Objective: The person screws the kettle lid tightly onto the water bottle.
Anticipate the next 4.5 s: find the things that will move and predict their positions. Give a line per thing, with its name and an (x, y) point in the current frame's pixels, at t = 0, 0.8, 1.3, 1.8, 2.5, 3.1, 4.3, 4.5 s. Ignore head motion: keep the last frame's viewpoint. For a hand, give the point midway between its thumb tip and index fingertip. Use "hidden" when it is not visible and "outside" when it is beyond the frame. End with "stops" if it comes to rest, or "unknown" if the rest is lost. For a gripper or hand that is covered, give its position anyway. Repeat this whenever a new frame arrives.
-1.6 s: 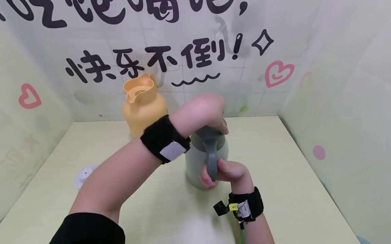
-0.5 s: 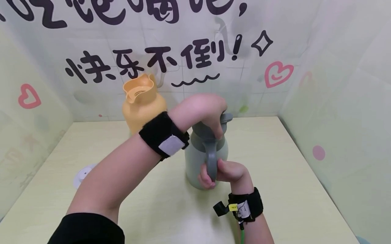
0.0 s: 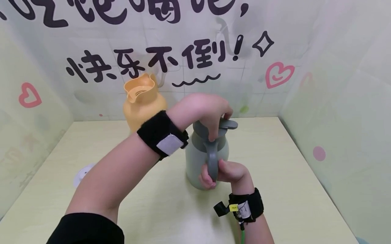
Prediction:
left hand: (212, 130) (218, 132) (218, 128) (215, 129) (213, 130) (211, 131) (221, 134) (220, 134)

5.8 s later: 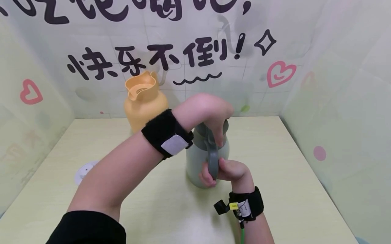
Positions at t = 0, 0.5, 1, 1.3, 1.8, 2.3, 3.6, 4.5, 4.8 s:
left hand: (215, 135) (214, 136) (214, 136) (214, 136) (214, 136) (214, 135) (219, 127) (189, 144) (189, 150)
right hand: (213, 170) (212, 170) (213, 171) (212, 171) (213, 170) (213, 170) (210, 169) (206, 166) (208, 167)

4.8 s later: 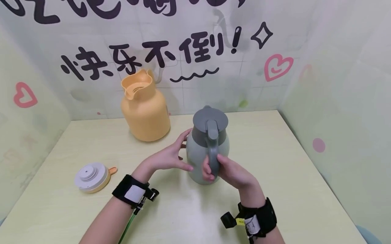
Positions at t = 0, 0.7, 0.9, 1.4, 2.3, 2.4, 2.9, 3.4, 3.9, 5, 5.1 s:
gray thermos jug: (208, 150) (208, 151) (208, 151) (217, 146) (247, 111) (248, 109) stops
gray thermos lid: (210, 119) (211, 120) (211, 119) (221, 115) (257, 77) (257, 75) (252, 76) (252, 77) stops
left hand: (188, 148) (191, 151) (191, 151) (200, 146) (230, 112) (231, 109) stops
right hand: (208, 164) (210, 165) (211, 165) (223, 159) (261, 114) (262, 109) (256, 106) (254, 103) (253, 104) stops

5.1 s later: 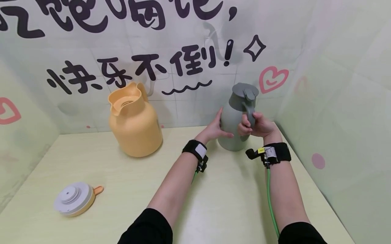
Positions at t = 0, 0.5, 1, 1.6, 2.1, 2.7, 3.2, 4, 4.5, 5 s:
left hand: (222, 120) (217, 131) (208, 139) (191, 140) (170, 137) (118, 120) (93, 116) (105, 121) (110, 123) (113, 123)
right hand: (246, 120) (242, 119) (239, 119) (237, 121) (237, 113) (192, 120) (163, 120) (147, 121) stops

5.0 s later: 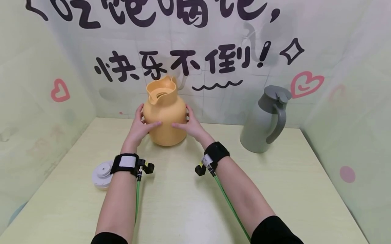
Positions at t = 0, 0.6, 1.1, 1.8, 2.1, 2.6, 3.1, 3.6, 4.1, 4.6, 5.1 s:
orange thermos jug: (165, 114) (167, 114) (172, 115) (180, 114) (187, 116) (200, 123) (208, 135) (212, 145) (213, 151) (214, 155) (214, 154)
left hand: (147, 112) (150, 112) (154, 113) (162, 113) (168, 114) (179, 122) (186, 133) (192, 143) (192, 149) stops
right hand: (174, 114) (176, 114) (181, 116) (190, 116) (197, 118) (210, 128) (219, 141) (222, 151) (223, 158) (224, 163) (223, 161)

